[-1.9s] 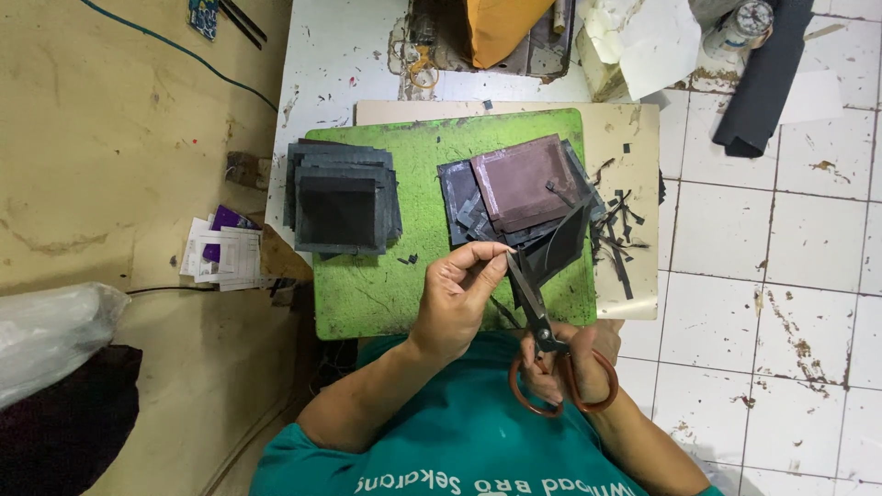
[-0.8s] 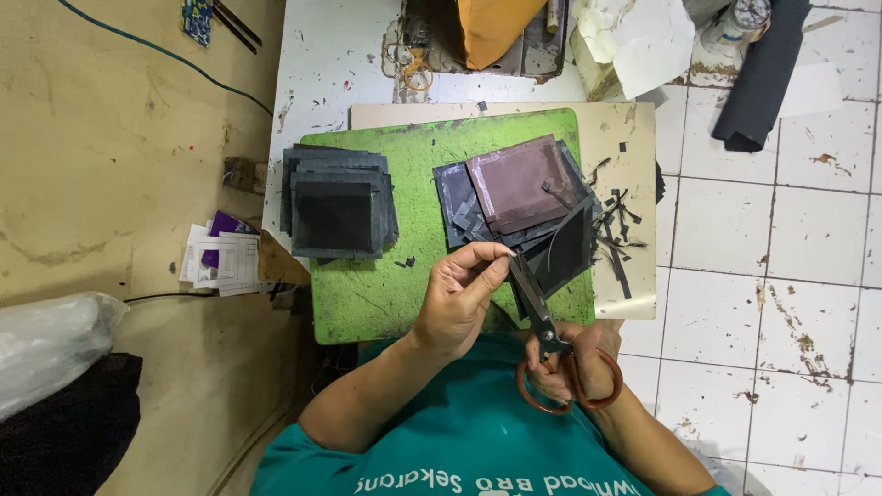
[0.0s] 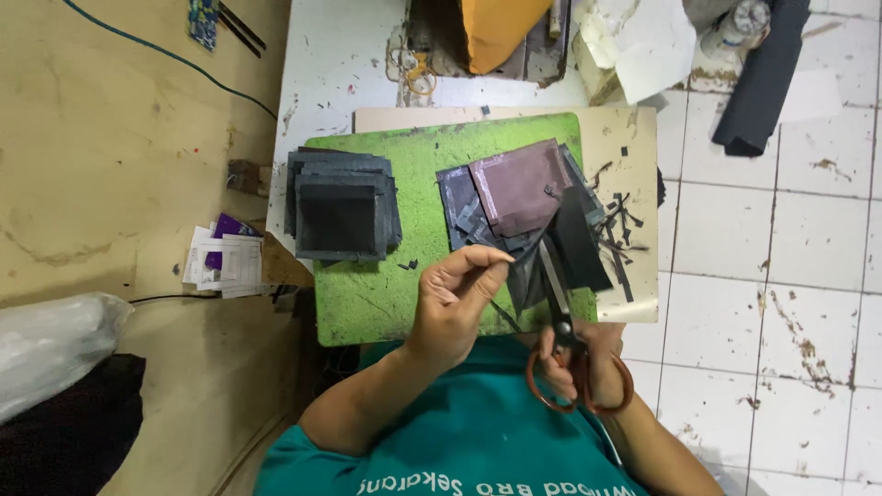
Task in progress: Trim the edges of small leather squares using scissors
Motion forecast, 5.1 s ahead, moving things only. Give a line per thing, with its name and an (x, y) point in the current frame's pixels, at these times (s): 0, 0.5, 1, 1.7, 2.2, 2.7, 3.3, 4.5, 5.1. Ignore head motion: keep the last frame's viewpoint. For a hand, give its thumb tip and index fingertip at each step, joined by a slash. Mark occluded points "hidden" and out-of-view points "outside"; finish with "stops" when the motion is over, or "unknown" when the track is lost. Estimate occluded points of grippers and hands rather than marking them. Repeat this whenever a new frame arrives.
large scissors with brown handles: (566, 335) (621, 259) (579, 253) (528, 266) (513, 256) (592, 270) (636, 277) (625, 223) (521, 276)
black leather square with gray border: (573, 248) (532, 292) (511, 293) (462, 291) (373, 254) (342, 210) (331, 212) stops
brown leather square: (522, 187) (522, 187) (522, 187) (522, 187) (522, 187) (522, 187) (533, 188) (522, 230) (510, 230)
left hand: (505, 268)/(511, 265) (476, 262)/(481, 256) (440, 284)/(460, 270) (409, 277)/(413, 270) (302, 246)/(314, 249) (372, 201)/(352, 173) (508, 192)/(494, 146) (484, 276)/(487, 262) (491, 281)/(495, 271)
right hand: (611, 317)/(538, 353) (558, 290)/(586, 251) (513, 265)/(547, 246) (481, 268)/(515, 254) (465, 263)/(491, 245) (548, 267)/(563, 261) (592, 273)/(618, 267) (572, 228)/(596, 223) (485, 281)/(502, 266)

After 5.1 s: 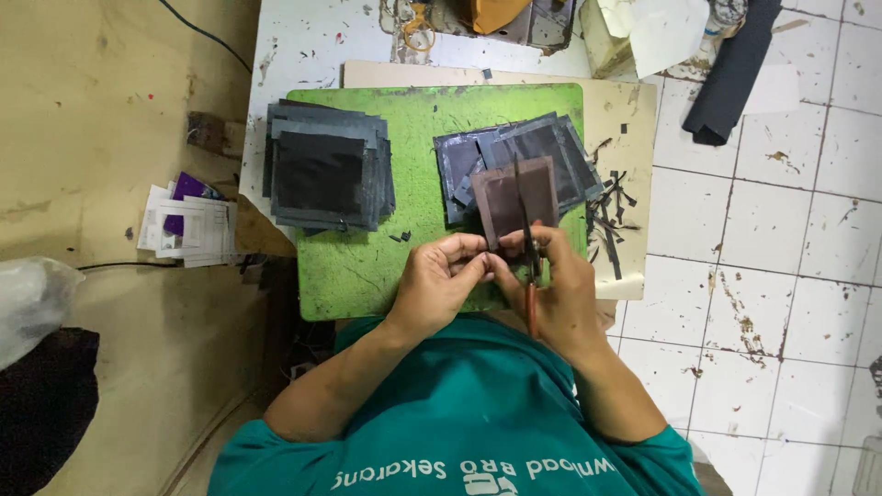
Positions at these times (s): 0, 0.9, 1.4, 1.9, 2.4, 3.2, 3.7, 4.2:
large scissors with brown handles: (528, 252) (539, 252) (534, 264) (547, 249) (528, 329) (522, 312) (526, 314) (558, 311)
left hand: (490, 257)/(494, 247) (494, 248)/(506, 253) (498, 257)/(504, 262) (501, 252)/(503, 262) (486, 234)/(490, 245) (493, 240)/(493, 249) (490, 240)/(494, 245) (494, 236)/(499, 244)
right hand: (489, 257)/(510, 241) (505, 259)/(526, 248) (508, 259)/(518, 250) (523, 247)/(533, 236) (562, 322)/(510, 352) (554, 304)/(498, 331) (566, 301)/(504, 330) (600, 307)/(531, 330)

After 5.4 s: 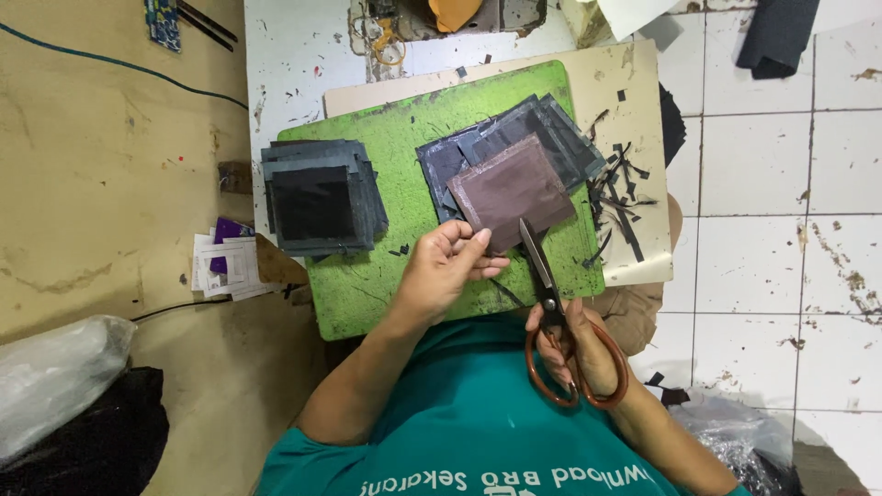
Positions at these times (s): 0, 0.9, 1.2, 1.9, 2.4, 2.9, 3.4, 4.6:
large scissors with brown handles: (553, 309) (588, 264) (545, 249) (563, 304) (527, 332) stops
brown leather square: (511, 193) (518, 291) (507, 306) (491, 206) (505, 199) stops
left hand: (481, 233)/(484, 237) (444, 252)/(455, 229) (457, 282)/(469, 278) (458, 238)/(466, 229) (480, 248)/(472, 233) (482, 245)/(475, 234) (479, 243)/(476, 232) (484, 248)/(476, 238)
right hand: (575, 292)/(525, 320) (527, 292)/(544, 261) (521, 299)/(507, 267) (601, 313)/(534, 314) (566, 319)/(506, 353) (561, 331)/(505, 352) (571, 329)/(515, 349) (570, 326)/(510, 353)

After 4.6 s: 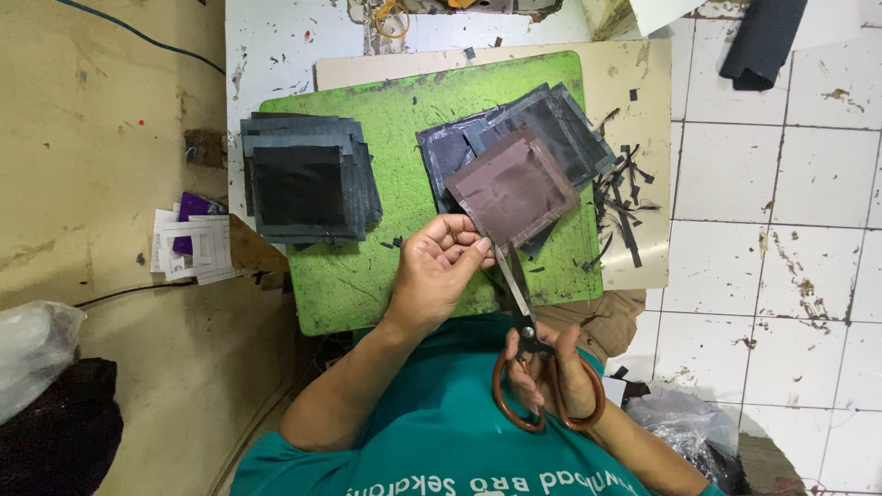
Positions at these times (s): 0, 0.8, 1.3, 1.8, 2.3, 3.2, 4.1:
large scissors with brown handles: (529, 335) (531, 334) (546, 327) (536, 333) stops
brown leather square: (511, 190) (514, 192) (515, 194) (517, 200) (520, 201) (525, 206) (527, 210)
left hand: (488, 244)/(479, 233) (488, 245)/(478, 236) (489, 248)/(482, 238) (490, 252)/(483, 242) (490, 248)/(487, 232) (487, 243)/(494, 246) (487, 246)/(491, 257)

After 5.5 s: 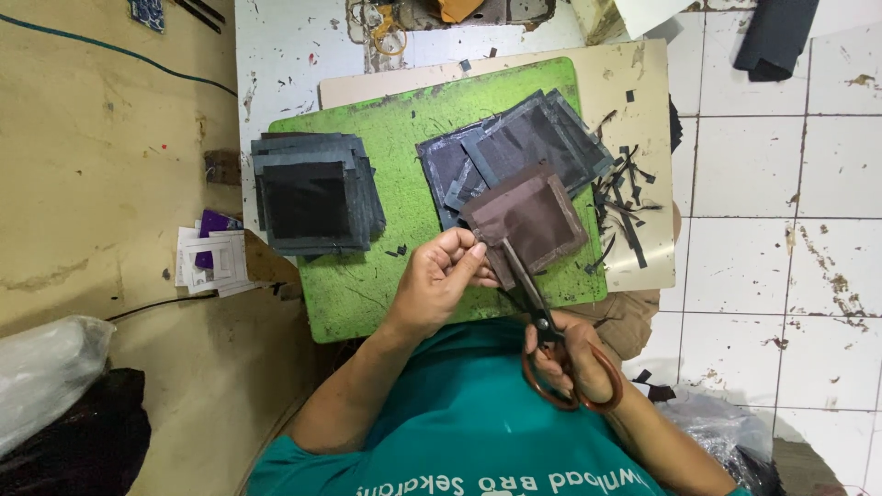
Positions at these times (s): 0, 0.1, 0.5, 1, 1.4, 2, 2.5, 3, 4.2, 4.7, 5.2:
large scissors with brown handles: (546, 328) (544, 333) (543, 332) (546, 327) (544, 330) (546, 328) (547, 329) (559, 352) (549, 336) stops
right hand: (575, 327)/(527, 350) (583, 333)/(526, 357) (581, 324)/(523, 357) (591, 305)/(527, 354) (593, 312)/(523, 352) (593, 306)/(528, 353) (596, 316)/(529, 354) (603, 346)/(543, 379) (604, 322)/(529, 356) (599, 316)/(523, 349) (560, 328)/(535, 353)

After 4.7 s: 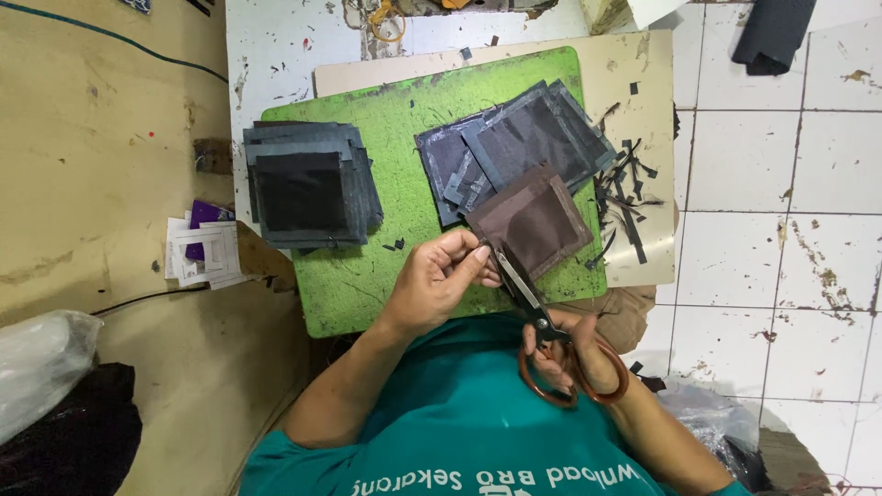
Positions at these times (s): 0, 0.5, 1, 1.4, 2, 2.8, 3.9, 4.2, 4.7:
right hand: (599, 313)/(521, 344) (561, 325)/(534, 350) (572, 331)/(524, 345) (575, 328)/(519, 346) (578, 348)/(522, 360) (578, 328)/(519, 350) (580, 328)/(522, 356) (579, 331)/(521, 355) (578, 322)/(523, 351)

